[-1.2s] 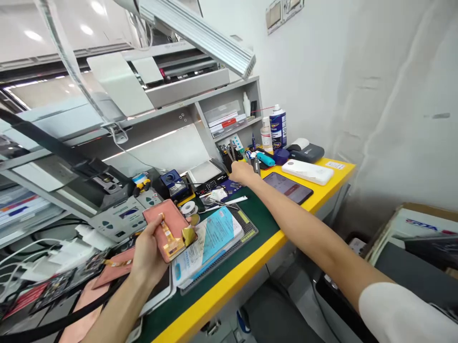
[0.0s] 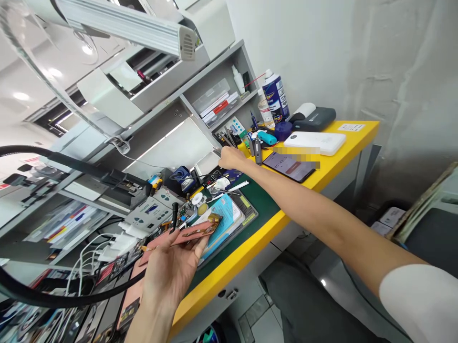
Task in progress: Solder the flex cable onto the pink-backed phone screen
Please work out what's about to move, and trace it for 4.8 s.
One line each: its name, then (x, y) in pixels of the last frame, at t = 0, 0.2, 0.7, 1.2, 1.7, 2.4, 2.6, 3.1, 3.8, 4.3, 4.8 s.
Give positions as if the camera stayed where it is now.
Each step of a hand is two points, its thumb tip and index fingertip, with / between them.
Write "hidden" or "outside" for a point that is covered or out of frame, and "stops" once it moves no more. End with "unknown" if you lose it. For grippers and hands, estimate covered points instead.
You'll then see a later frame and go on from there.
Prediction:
pink-backed phone screen with flex cable: (182, 235) (186, 235) (200, 233) (207, 230) (211, 223) (212, 226) (211, 224) (210, 225) (205, 224) stops
black soldering iron: hidden hidden hidden hidden hidden hidden (185, 173) (185, 174) (187, 170) (216, 185) (212, 196)
metal tweezers: (218, 152) (218, 152) (218, 152) (216, 152) (191, 183) (214, 197) stops
left hand: (184, 230)/(195, 220) (184, 231)/(197, 222) (198, 243)/(208, 234) (215, 242)/(212, 223) (214, 234)/(215, 222) (214, 236)/(213, 223) (214, 238)/(214, 223) (213, 240)/(214, 221) (211, 240)/(211, 222) (211, 240)/(210, 224) (213, 241)/(214, 225)
right hand: (223, 165)/(222, 160) (224, 165)/(222, 160) (222, 165)/(221, 160) (217, 155)/(217, 157) (188, 186)/(194, 190) (200, 185)/(198, 179) (198, 186)/(196, 172) (170, 181)/(170, 178) (181, 161)/(190, 163) (201, 173)/(213, 189) (201, 192)/(215, 193)

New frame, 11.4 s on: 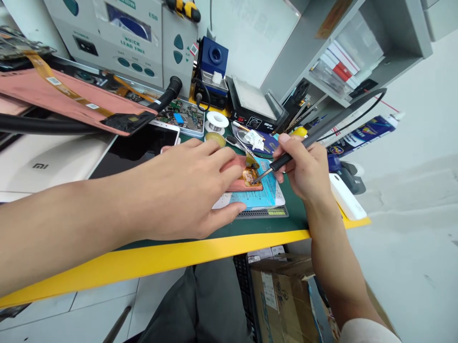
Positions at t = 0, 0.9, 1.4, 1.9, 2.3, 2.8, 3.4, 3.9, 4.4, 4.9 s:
black soldering iron: (284, 159) (290, 157) (284, 155) (285, 155) (284, 157) (286, 157) (285, 157) (289, 154) (292, 153) (286, 155)
right hand: (277, 134)/(278, 156) (282, 124)/(280, 154) (278, 128)/(276, 154) (277, 129)/(276, 156) (280, 130)/(278, 155) (282, 135)/(282, 156) (279, 134)/(277, 154) stops

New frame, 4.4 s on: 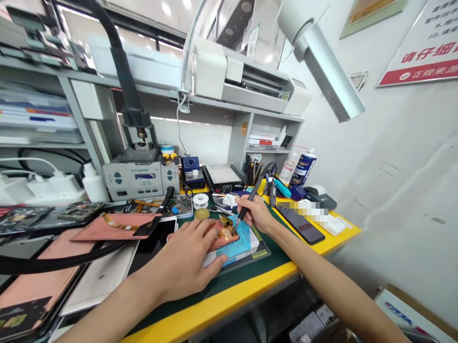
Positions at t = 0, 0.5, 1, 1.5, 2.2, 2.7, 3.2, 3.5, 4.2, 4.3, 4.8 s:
left hand: (226, 254)/(223, 235) (226, 256)/(226, 234) (224, 256)/(224, 235) (225, 260)/(223, 239) (227, 263)/(219, 239) stops

